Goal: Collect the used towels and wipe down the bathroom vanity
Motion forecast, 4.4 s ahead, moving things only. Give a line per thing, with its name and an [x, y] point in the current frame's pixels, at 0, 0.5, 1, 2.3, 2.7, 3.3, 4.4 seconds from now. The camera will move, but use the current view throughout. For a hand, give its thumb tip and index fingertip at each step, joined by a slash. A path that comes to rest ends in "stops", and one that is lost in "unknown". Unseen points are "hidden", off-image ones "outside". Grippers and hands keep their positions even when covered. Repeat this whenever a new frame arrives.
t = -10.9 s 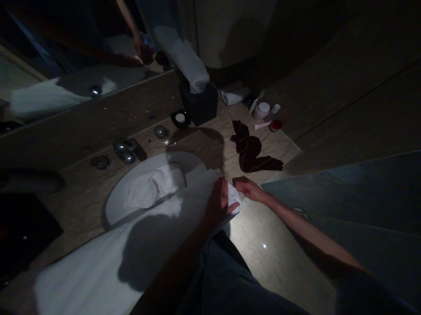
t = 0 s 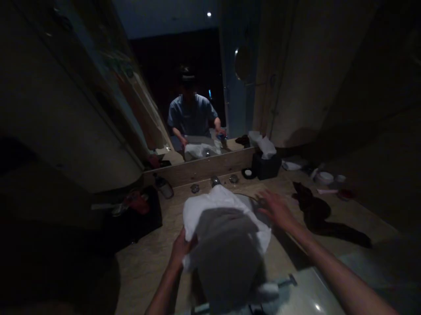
large white towel: [225, 241] [226, 221] stops
dark brown cloth: [317, 214] [253, 177] [207, 150] [170, 237] [148, 235] [169, 230] [186, 243]
black amenity box drawer: hidden [142, 242] [142, 242] [144, 240] [133, 246] [140, 244] [142, 256]
left hand: [200, 234]/[195, 226] [3, 214]/outside [34, 192]/outside [140, 240]/[145, 241] [134, 245]/[139, 242] [136, 242]/[142, 246] [143, 247]/[146, 246]

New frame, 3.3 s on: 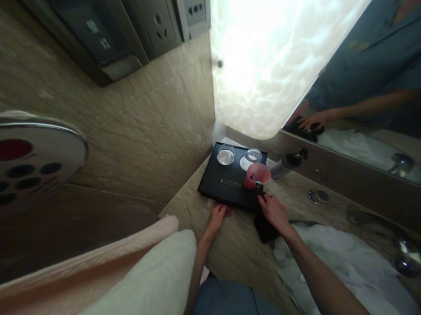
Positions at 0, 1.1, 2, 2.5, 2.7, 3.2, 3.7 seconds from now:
dark brown cloth: [264, 225] [272, 250] [296, 228] [307, 213] [285, 226] [287, 237] [394, 247]
black amenity box drawer: [227, 204] [227, 222] [231, 234] [232, 234] [231, 232] [239, 225] [239, 225]
left hand: [227, 205]/[229, 210] [231, 215]/[232, 212] [228, 255]/[230, 252] [227, 239]/[235, 231] [211, 220]/[216, 213] [228, 225]/[228, 216] [283, 249]/[286, 241]
right hand: [260, 199]/[263, 203] [269, 227]/[267, 222] [305, 207]/[307, 201] [313, 210]/[324, 203] [293, 222]/[296, 212] [292, 219]/[287, 205] outside

